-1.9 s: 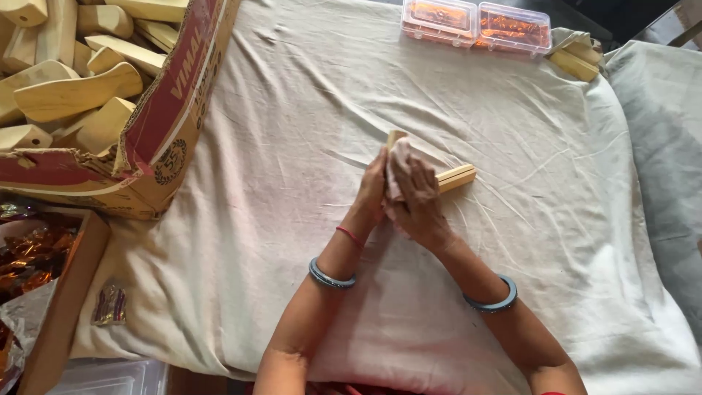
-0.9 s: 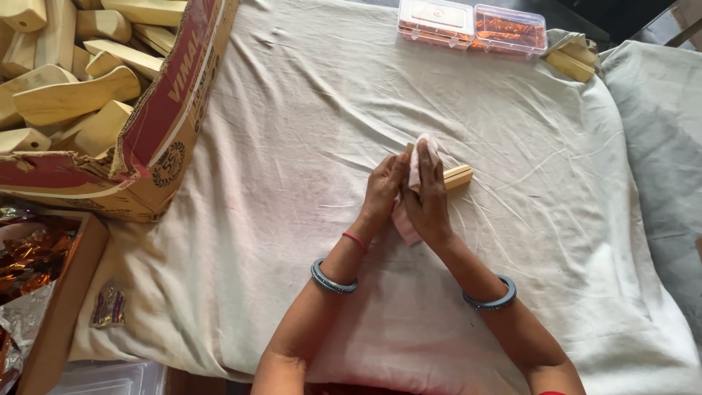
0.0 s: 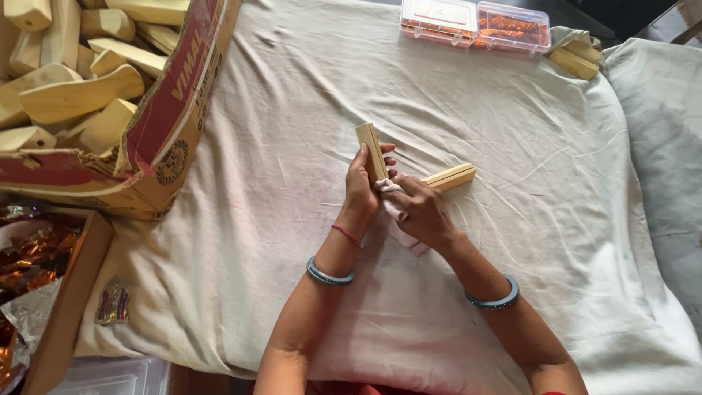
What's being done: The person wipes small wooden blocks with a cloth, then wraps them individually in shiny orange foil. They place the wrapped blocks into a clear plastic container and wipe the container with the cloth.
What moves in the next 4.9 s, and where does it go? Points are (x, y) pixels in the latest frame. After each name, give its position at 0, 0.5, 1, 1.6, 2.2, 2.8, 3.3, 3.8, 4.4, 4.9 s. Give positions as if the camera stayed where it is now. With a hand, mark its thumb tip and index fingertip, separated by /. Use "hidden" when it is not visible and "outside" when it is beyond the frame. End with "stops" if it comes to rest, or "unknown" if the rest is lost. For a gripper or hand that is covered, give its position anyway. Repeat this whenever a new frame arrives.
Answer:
small wooden block: (372, 151) (373, 155) (372, 157) (373, 157) (370, 155) (369, 153) (369, 154) (369, 153) (375, 159) (379, 165)
pale pink wiping cloth: (399, 213) (471, 193) (471, 193) (471, 193) (471, 193) (471, 193) (471, 193) (471, 193) (471, 193) (471, 211)
left hand: (359, 143)/(380, 140) (370, 142)/(382, 141) (371, 143)/(382, 147) (374, 145)/(383, 150) (371, 143)/(379, 151) (369, 142)/(380, 149) (369, 141)/(379, 149) (369, 142)/(380, 149) (361, 147)/(382, 152) (368, 152)/(389, 159)
right hand: (392, 200)/(378, 186) (473, 90)/(474, 75) (460, 38)/(442, 23) (445, 35)/(446, 23) (410, 37)/(429, 20) (399, 30)/(412, 12) (399, 30)/(410, 10) (398, 26)/(413, 19) (435, 104)/(442, 82) (468, 223)/(471, 194)

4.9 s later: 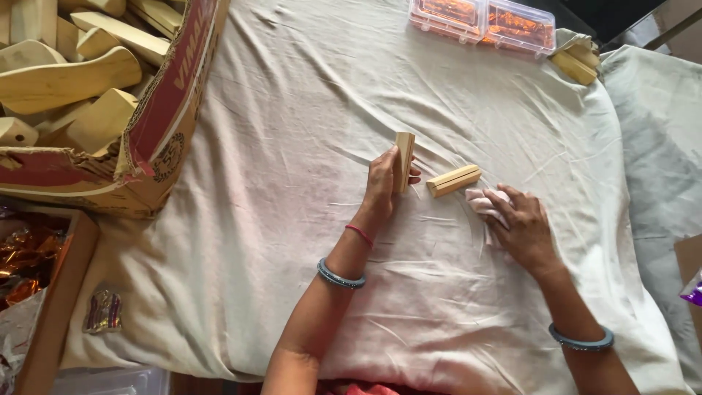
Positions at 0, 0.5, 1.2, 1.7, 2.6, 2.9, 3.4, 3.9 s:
small wooden block: (404, 160) (401, 169) (406, 165) (400, 156) (382, 156) stops
pale pink wiping cloth: (488, 208) (434, 172) (431, 168) (415, 198) (513, 182) (508, 182) (506, 183) (499, 181)
left hand: (392, 146)/(412, 155) (386, 143)/(409, 150) (399, 145)/(418, 162) (373, 140)/(403, 151) (439, 195)/(432, 174) (439, 194)/(432, 176) (430, 179)/(449, 153) (445, 193)/(440, 173)
right hand: (484, 220)/(488, 192) (426, 158)/(423, 139) (424, 148)/(424, 133) (397, 205)/(391, 186) (476, 170)/(477, 160) (467, 182)/(461, 164) (478, 169)/(482, 155) (469, 169)/(476, 153)

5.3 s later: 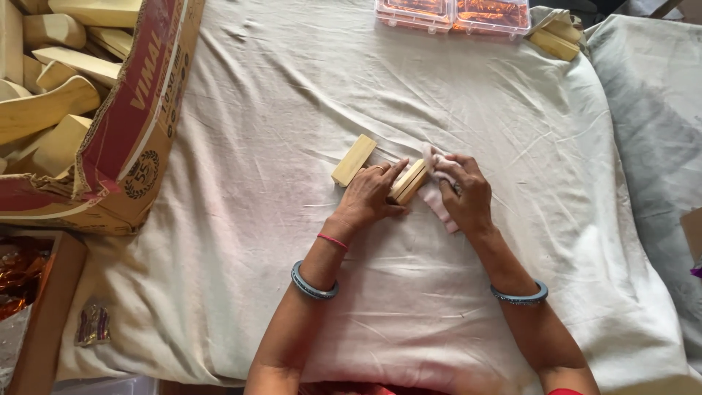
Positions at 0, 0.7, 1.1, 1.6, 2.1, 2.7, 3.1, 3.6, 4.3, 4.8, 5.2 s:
small wooden block: (408, 182) (421, 158) (411, 176) (411, 170) (416, 165) (406, 154) (404, 156) (412, 177) (412, 182) (409, 168) (393, 160)
pale pink wiping cloth: (438, 187) (416, 191) (433, 185) (434, 185) (421, 188) (399, 186) (423, 186) (431, 186) (425, 184) (419, 190) (406, 182)
left hand: (406, 214)/(408, 156) (412, 194)/(402, 142) (399, 172)/(406, 168) (394, 176)/(405, 164) (407, 173)/(413, 179) (371, 152)/(395, 150) (395, 171)/(390, 140) (402, 178)/(412, 161) (408, 171)/(419, 158) (404, 172)/(407, 149) (395, 171)/(374, 137)
right hand: (440, 181)/(434, 173) (426, 189)/(415, 174) (439, 171)/(434, 152) (439, 174)/(435, 152) (422, 187)/(414, 167) (405, 200)/(391, 189) (434, 184)/(425, 180) (437, 166)/(440, 144) (430, 175)/(432, 154) (424, 181)/(422, 167) (391, 211)/(405, 174)

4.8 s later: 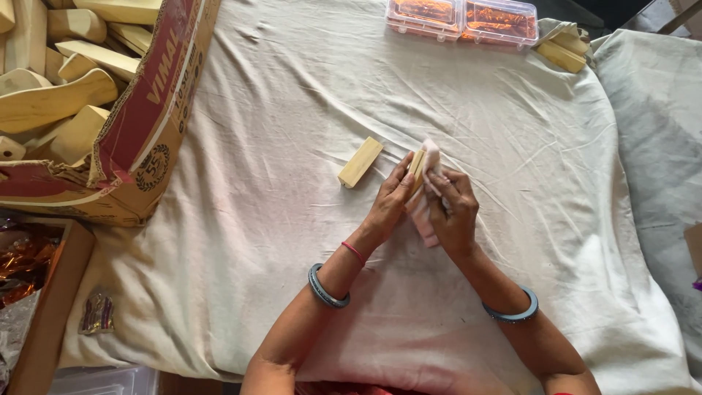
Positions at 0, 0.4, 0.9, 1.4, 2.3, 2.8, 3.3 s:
small wooden block: (416, 170) (400, 162) (404, 169) (431, 172) (411, 156) (412, 153) (409, 183)
pale pink wiping cloth: (424, 192) (412, 184) (421, 198) (453, 176) (416, 206) (413, 200) (417, 183)
left hand: (411, 174)/(414, 151) (401, 173)/(381, 140) (393, 163)/(381, 142) (422, 186)/(428, 162) (400, 183)/(400, 150) (399, 168)/(403, 150) (401, 171)/(416, 176)
right hand: (430, 183)/(429, 169) (396, 213)/(411, 177) (406, 197)/(424, 170) (456, 167)/(461, 156) (422, 197)/(415, 186) (424, 194)/(408, 177) (428, 185)/(422, 168)

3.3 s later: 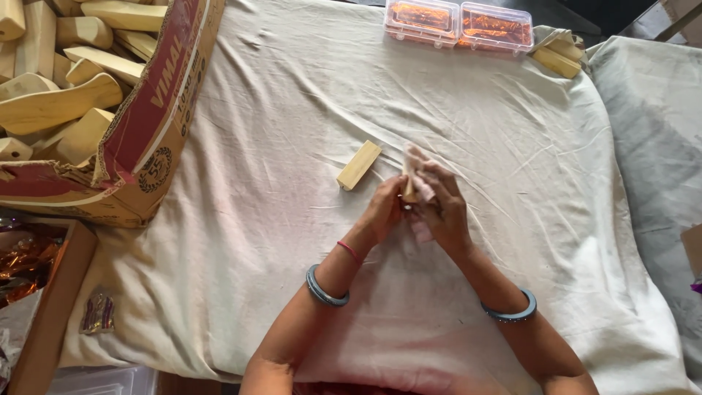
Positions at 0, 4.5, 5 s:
small wooden block: (410, 187) (421, 175) (421, 175)
pale pink wiping cloth: (418, 187) (457, 197) (479, 204)
left hand: (402, 175)/(417, 179) outside (324, 262)/(327, 244)
right hand: (428, 188)/(422, 171) (459, 179)/(465, 176) (474, 188)/(488, 178)

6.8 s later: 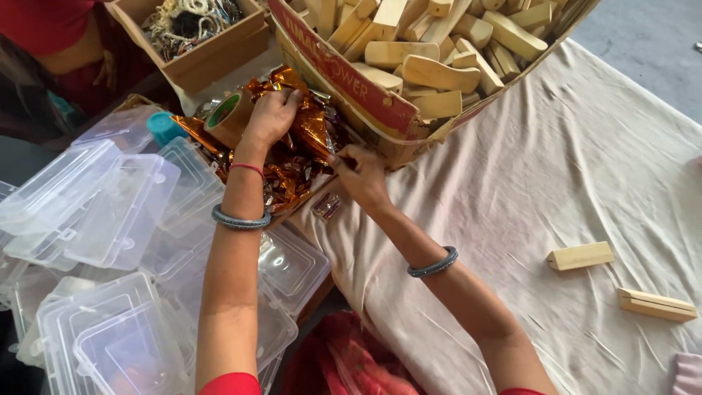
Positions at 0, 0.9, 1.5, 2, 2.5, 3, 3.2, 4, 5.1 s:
shiny orange foil sheet: (310, 126) (291, 131) (292, 125) (302, 139) (308, 153) (313, 162) (318, 170) (314, 164) (440, 255)
left hand: (300, 91)/(299, 96) (257, 115)/(265, 104) (273, 93)/(271, 99) (295, 105)/(273, 110) (311, 130)/(276, 128) (308, 131)/(277, 125) (307, 131)/(277, 125) (303, 123)/(282, 131) (277, 138)/(267, 112)
right hand: (330, 161)/(334, 164) (303, 178)/(296, 159) (300, 136)/(298, 137) (313, 174)/(307, 171) (324, 180)/(329, 182) (339, 201)/(343, 199) (348, 201)/(351, 201) (328, 187)/(343, 192) (468, 259)/(468, 254)

